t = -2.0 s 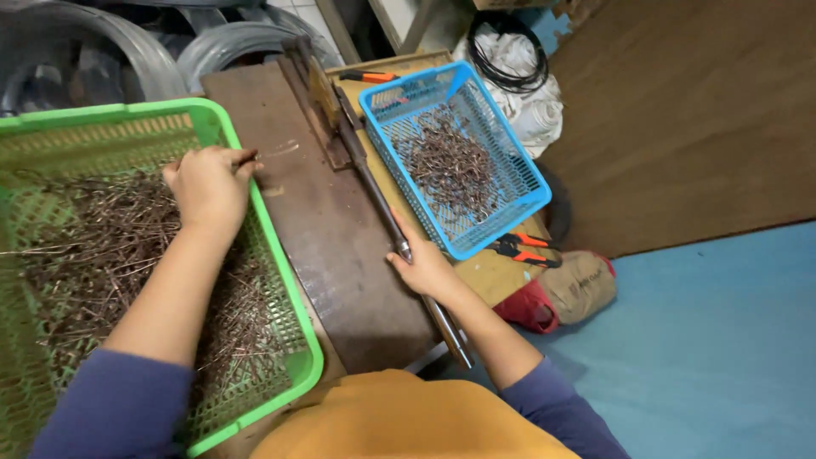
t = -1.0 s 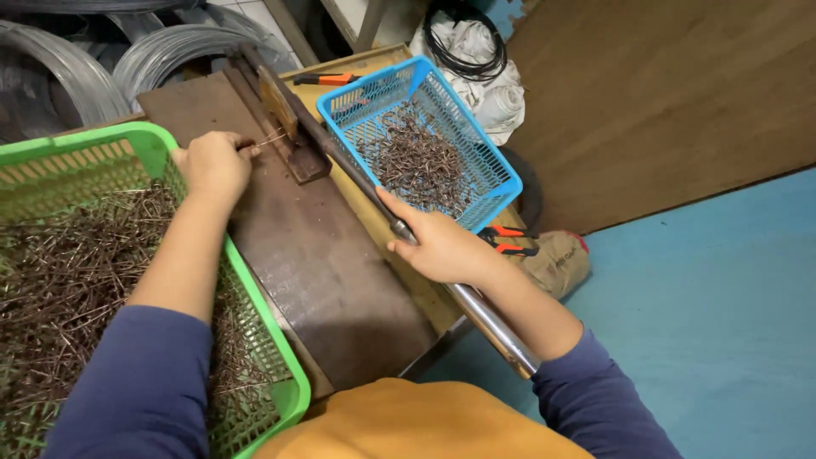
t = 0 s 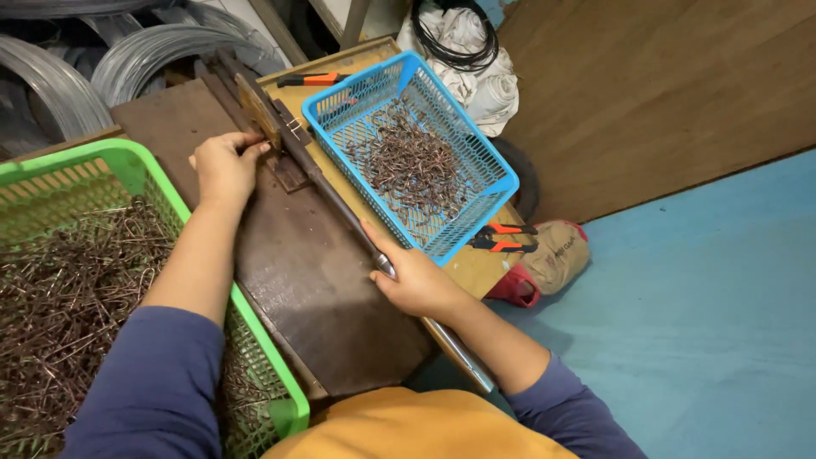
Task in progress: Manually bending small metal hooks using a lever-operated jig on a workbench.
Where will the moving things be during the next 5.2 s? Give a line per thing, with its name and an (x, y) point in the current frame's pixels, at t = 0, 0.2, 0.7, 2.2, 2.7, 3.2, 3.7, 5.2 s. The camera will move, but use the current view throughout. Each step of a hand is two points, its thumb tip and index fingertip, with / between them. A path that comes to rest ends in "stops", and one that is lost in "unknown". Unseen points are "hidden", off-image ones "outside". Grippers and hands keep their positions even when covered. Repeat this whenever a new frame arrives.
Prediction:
left hand: (265, 143)/(261, 137) (266, 143)/(263, 137) (260, 153)/(244, 118) (418, 216)/(411, 183) (417, 221)/(411, 187) (418, 218)/(414, 185) (418, 218)/(412, 184) (264, 143)/(259, 140)
right hand: (371, 281)/(360, 222) (369, 281)/(358, 222) (370, 277)/(370, 233) (359, 277)/(375, 262) (361, 262)/(369, 263) (370, 264)/(379, 268) (373, 260)/(382, 268) (366, 281)/(361, 224)

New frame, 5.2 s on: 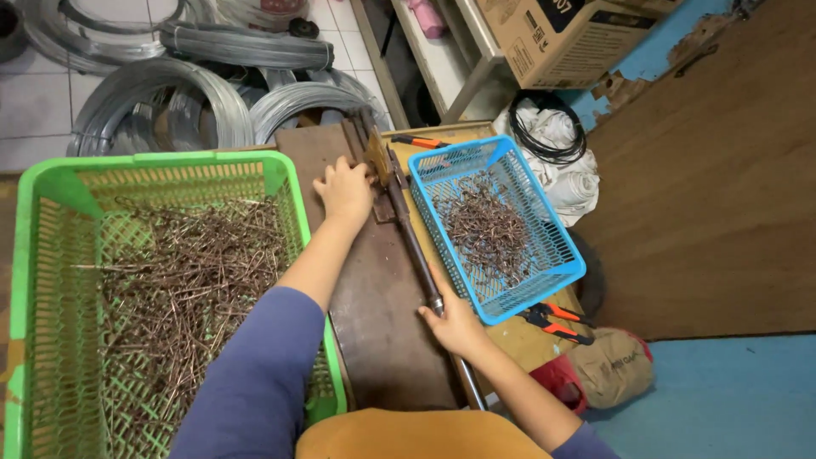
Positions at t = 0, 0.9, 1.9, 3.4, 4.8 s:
long metal jig lever: (433, 298) (458, 285) (436, 302) stops
left hand: (369, 180)/(366, 177) (363, 203)/(370, 208) (358, 250)/(358, 250) (253, 288)/(227, 262) (219, 251)/(197, 260)
right hand: (421, 313)/(430, 263) (444, 299)/(449, 240) (424, 308)/(428, 262) stops

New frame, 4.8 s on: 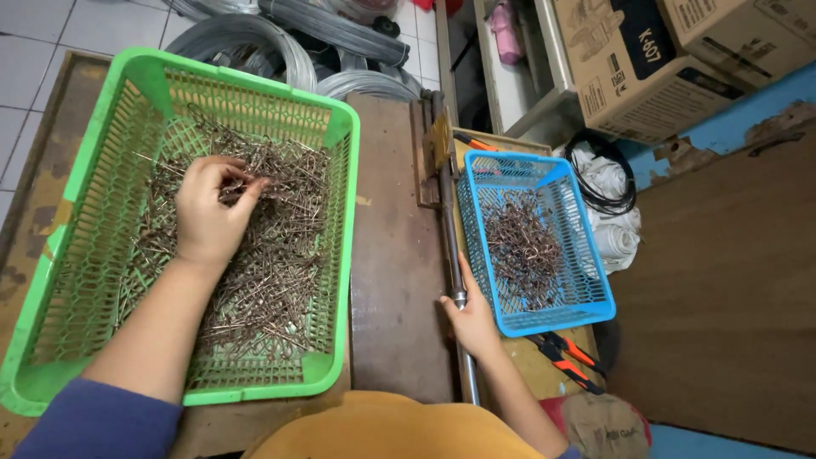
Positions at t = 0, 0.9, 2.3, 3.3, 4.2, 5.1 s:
left hand: (265, 178)/(243, 179) (265, 214)/(264, 171) (271, 188)/(280, 177) (260, 211)/(272, 191) (257, 236)/(261, 225) (253, 247)/(253, 240)

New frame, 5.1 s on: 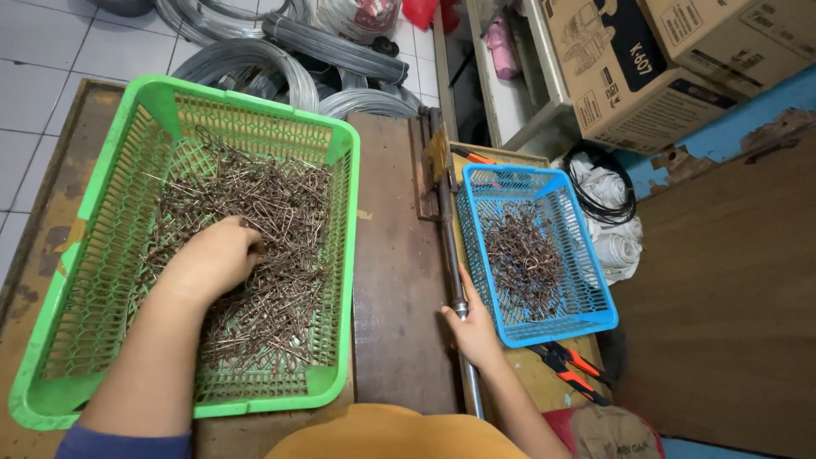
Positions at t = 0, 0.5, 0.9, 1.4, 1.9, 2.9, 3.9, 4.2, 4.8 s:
long metal jig lever: (462, 306) (462, 306) (462, 306) (462, 306) (462, 306) (456, 309) (500, 268) (497, 276) (476, 295)
small copper-colored wire hook: hidden hidden hidden hidden hidden (343, 203) (402, 176) (423, 179) (427, 181)
left hand: (259, 262)/(258, 256) (262, 246)/(263, 244) (267, 235)/(267, 233) (252, 249)/(242, 246) (243, 273)/(247, 271) (335, 205)/(343, 198) (399, 171)/(403, 166) (416, 181)/(420, 173) (418, 181)/(422, 173)
right hand: (445, 310)/(459, 266) (444, 308)/(460, 261) (444, 308)/(459, 261) (446, 309)/(461, 263) (448, 308)/(461, 262) (441, 318)/(459, 265) (490, 284)/(492, 230) (486, 293)/(492, 237) (461, 309)/(476, 254)

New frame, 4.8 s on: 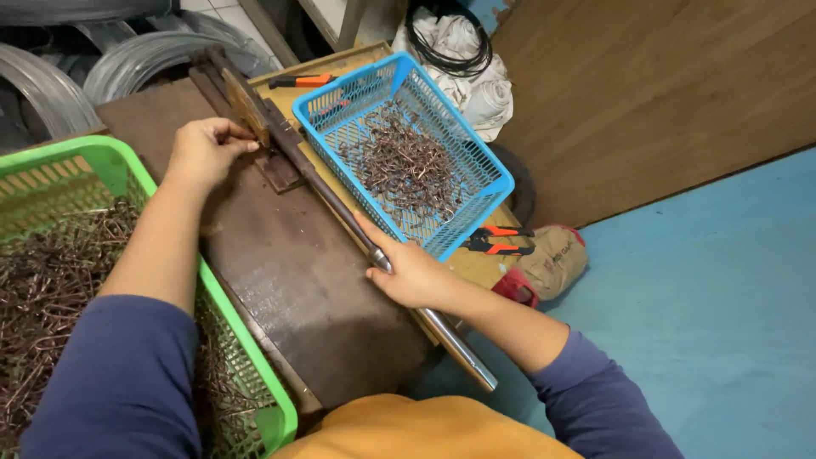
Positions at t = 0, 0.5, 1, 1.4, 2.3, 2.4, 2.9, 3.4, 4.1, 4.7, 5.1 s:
long metal jig lever: (377, 255) (373, 261) (363, 247) (358, 244) (360, 244) (361, 244) (359, 250) (362, 260) (384, 229) (371, 259) (367, 261)
small copper-colored wire hook: (265, 143) (269, 140) hidden hidden hidden hidden hidden (249, 144) (259, 152) (253, 168) (254, 170)
left hand: (255, 148)/(253, 136) (255, 150)/(252, 137) (400, 213)/(393, 171) (398, 210)/(397, 175) (395, 207)/(400, 167) (396, 208)/(400, 167) (363, 186)/(362, 154) (241, 148)/(235, 145) (252, 156)/(246, 154) (225, 185)/(217, 180) (229, 186)/(222, 180)
right hand: (370, 278)/(355, 213) (366, 279)/(353, 219) (357, 275)/(365, 249) (354, 267)/(365, 245) (360, 261)/(364, 247) (360, 262)/(363, 245) (348, 259)/(349, 219) (356, 276)/(345, 222) (372, 255)/(357, 181) (362, 275)/(355, 214) (352, 272)/(349, 222)

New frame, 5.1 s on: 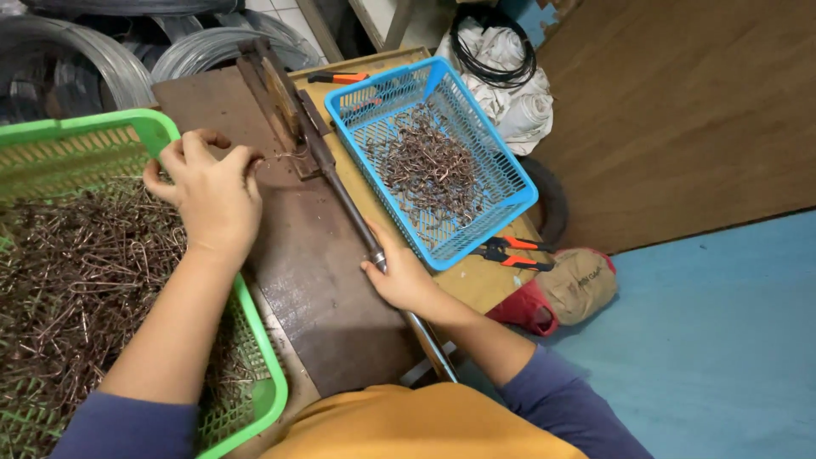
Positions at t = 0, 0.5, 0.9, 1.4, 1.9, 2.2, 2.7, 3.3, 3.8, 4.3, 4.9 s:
green plastic basket of hooks: (83, 293) (83, 293) (83, 293) (83, 293) (69, 323) (89, 313) (90, 324) stops
left hand: (256, 169)/(250, 163) (326, 130)/(330, 110) (239, 189)/(167, 135) (180, 247)/(103, 222) (219, 225)/(194, 212) (226, 216)/(214, 200) (207, 258)/(148, 221) (187, 265)/(143, 234) (149, 274)/(150, 258) (89, 243)/(90, 221) (138, 260)/(152, 240)

